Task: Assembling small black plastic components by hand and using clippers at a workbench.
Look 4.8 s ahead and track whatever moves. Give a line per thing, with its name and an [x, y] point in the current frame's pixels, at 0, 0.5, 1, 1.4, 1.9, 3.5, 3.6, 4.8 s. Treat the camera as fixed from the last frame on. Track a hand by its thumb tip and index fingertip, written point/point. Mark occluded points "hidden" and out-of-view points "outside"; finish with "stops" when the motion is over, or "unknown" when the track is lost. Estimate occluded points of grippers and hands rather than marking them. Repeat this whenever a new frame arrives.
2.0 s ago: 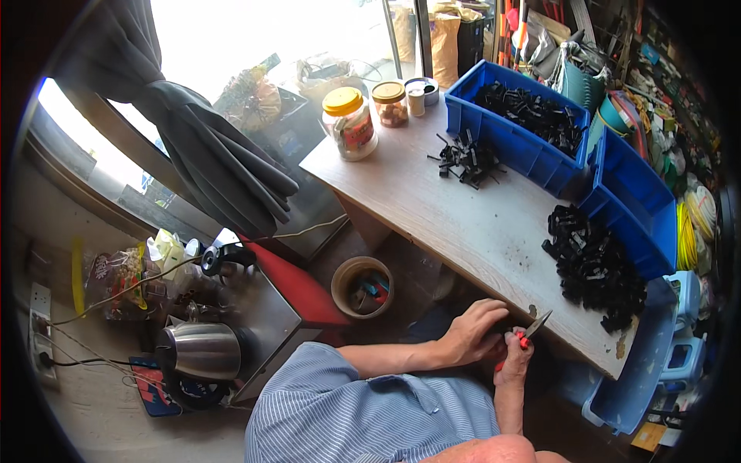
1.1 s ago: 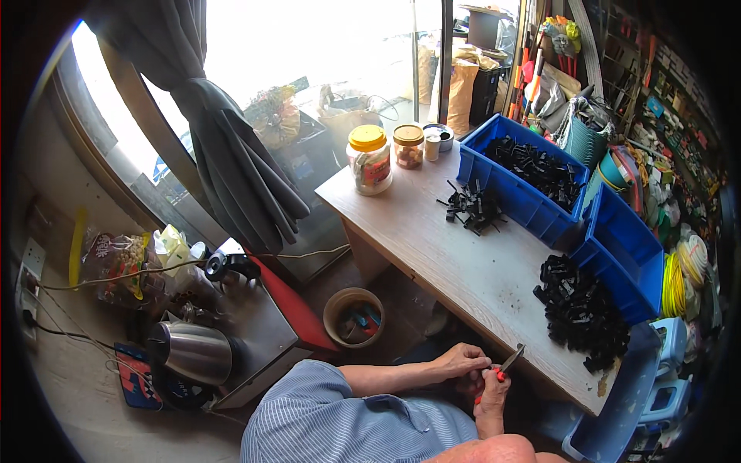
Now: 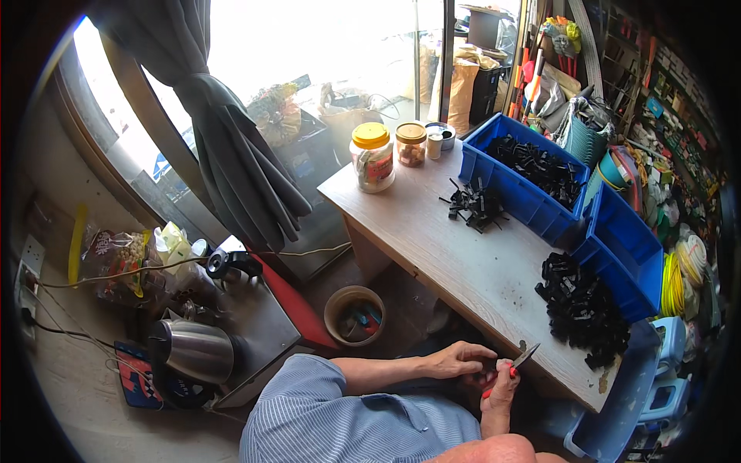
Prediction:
red-handled pliers: [513, 368] [507, 373] [499, 365] [489, 365] [488, 365] [513, 380] [512, 380] [521, 377]
small black plastic component: [487, 366] [483, 377] [496, 334] [502, 334] [502, 335] hidden hidden hidden
small black plastic component: hidden hidden hidden hidden hidden [489, 233] [487, 233] [506, 362]
left hand: [482, 365]/[496, 356] [479, 376]/[488, 366] [493, 339]/[495, 332] [498, 338]/[499, 331] [500, 340]/[500, 333] [488, 254]/[489, 246] [492, 248]/[489, 240] [504, 368]/[516, 354]
right hand: [500, 361]/[500, 366] [496, 364]/[493, 369] [484, 366]/[481, 367] [474, 366]/[476, 358] [474, 364]/[474, 360] [502, 376]/[500, 375] [502, 376]/[499, 374] [514, 369]/[512, 365]

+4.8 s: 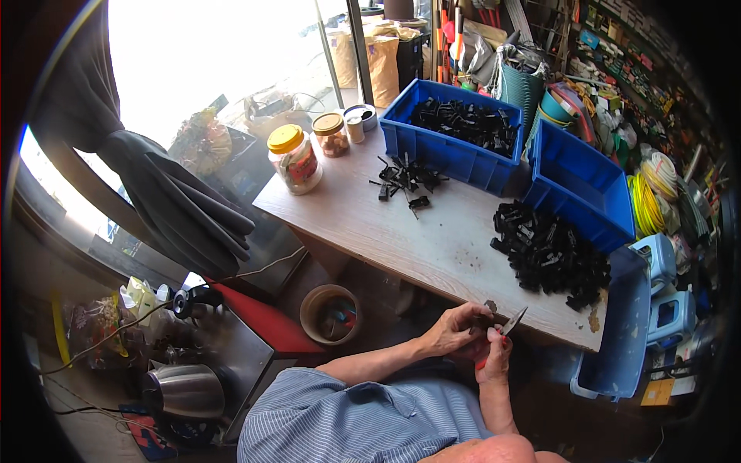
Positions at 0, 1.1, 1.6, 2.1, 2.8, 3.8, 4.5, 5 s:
red-handled pliers: [502, 336] [491, 335] [486, 342] [494, 332] [490, 334] [474, 336] stops
small black plastic component: [482, 325] [468, 342] [467, 339] [466, 336] [463, 341] [478, 304] [478, 305] [483, 308]
left hand: [481, 332]/[490, 315] [473, 325]/[472, 332] [472, 334]/[470, 337] [459, 340]/[473, 322] [464, 349]/[467, 332] [477, 310]/[475, 302] [478, 310]/[475, 304] [481, 314]/[478, 307]
right hand: [493, 330]/[490, 326] [474, 337]/[478, 336] [470, 337]/[474, 345] [478, 327]/[478, 333] [475, 331]/[474, 335] [457, 340]/[459, 328] [457, 342]/[457, 331] [460, 344]/[453, 351]

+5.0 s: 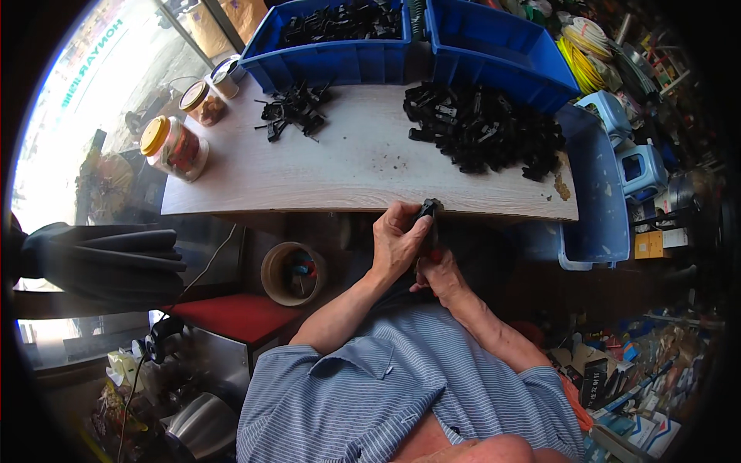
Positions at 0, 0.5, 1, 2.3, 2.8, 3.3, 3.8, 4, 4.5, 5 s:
red-handled pliers: [434, 248] [462, 236] [463, 237] [452, 237] [454, 232] [452, 235] [457, 229] [450, 228] [448, 232] [430, 243]
small black plastic component: [426, 211] [486, 122] hidden hidden hidden hidden hidden hidden hidden hidden
small black plastic component: [313, 125] [313, 125] [307, 124] [424, 248] [429, 253] [427, 250] [426, 249] [417, 248] [413, 224] [417, 207]
left hand: [427, 217]/[421, 211] [489, 132]/[475, 116] [314, 138]/[311, 120] [421, 228]/[426, 239] [426, 232]/[436, 233] [430, 233]/[432, 237] [419, 252]/[424, 227] [418, 262]/[421, 231] [414, 235]/[409, 224] [414, 213]/[412, 203]
right hand: [419, 257]/[415, 267] [446, 243]/[446, 238] [449, 241]/[446, 240] [437, 245]/[435, 235] [439, 238]/[438, 232] [434, 238]/[437, 237] [436, 226]/[438, 232] [430, 226]/[430, 233] [434, 236]/[431, 243] [413, 251]/[410, 240]

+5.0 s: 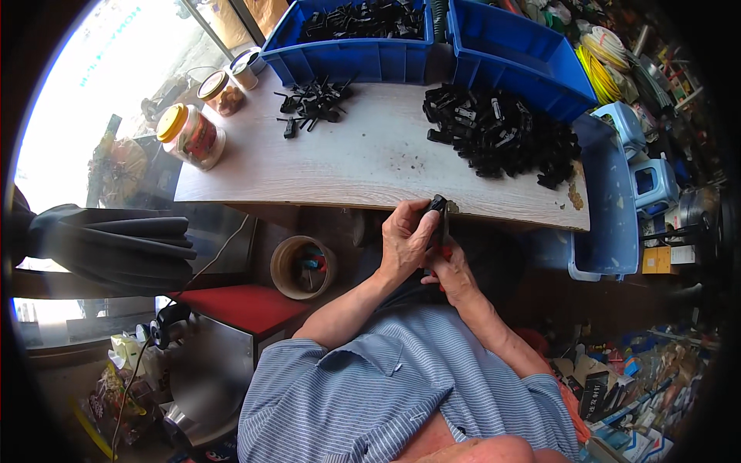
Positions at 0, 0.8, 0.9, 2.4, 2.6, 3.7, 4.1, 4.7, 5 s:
red-handled pliers: [445, 244] [444, 245] [444, 245] [478, 243] [478, 245] [463, 235] stops
small black plastic component: [289, 128] [289, 128] [289, 128] [288, 121] [306, 133] [428, 220] [441, 249] stops
left hand: [432, 213]/[430, 204] [435, 212]/[430, 204] [435, 212]/[430, 204] [297, 127]/[291, 115] [301, 131]/[297, 119] [429, 214]/[427, 210] [440, 230]/[446, 234] stops
right hand: [427, 251]/[425, 240] [430, 252]/[425, 238] [430, 252]/[425, 239] [465, 245]/[462, 242] [464, 244]/[462, 244] [441, 238]/[446, 228] [448, 241]/[451, 232] [444, 237]/[448, 239] [445, 238]/[452, 244]

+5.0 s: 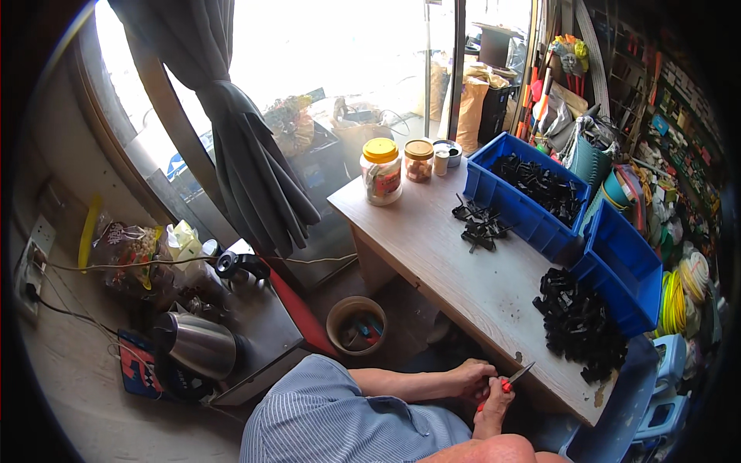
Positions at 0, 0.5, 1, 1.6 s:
small black plastic component: [488, 379] [492, 380] [487, 386] [494, 345]
left hand: [497, 369]/[493, 376] [483, 385]/[501, 371] [482, 396]/[497, 376] [489, 351]/[491, 343]

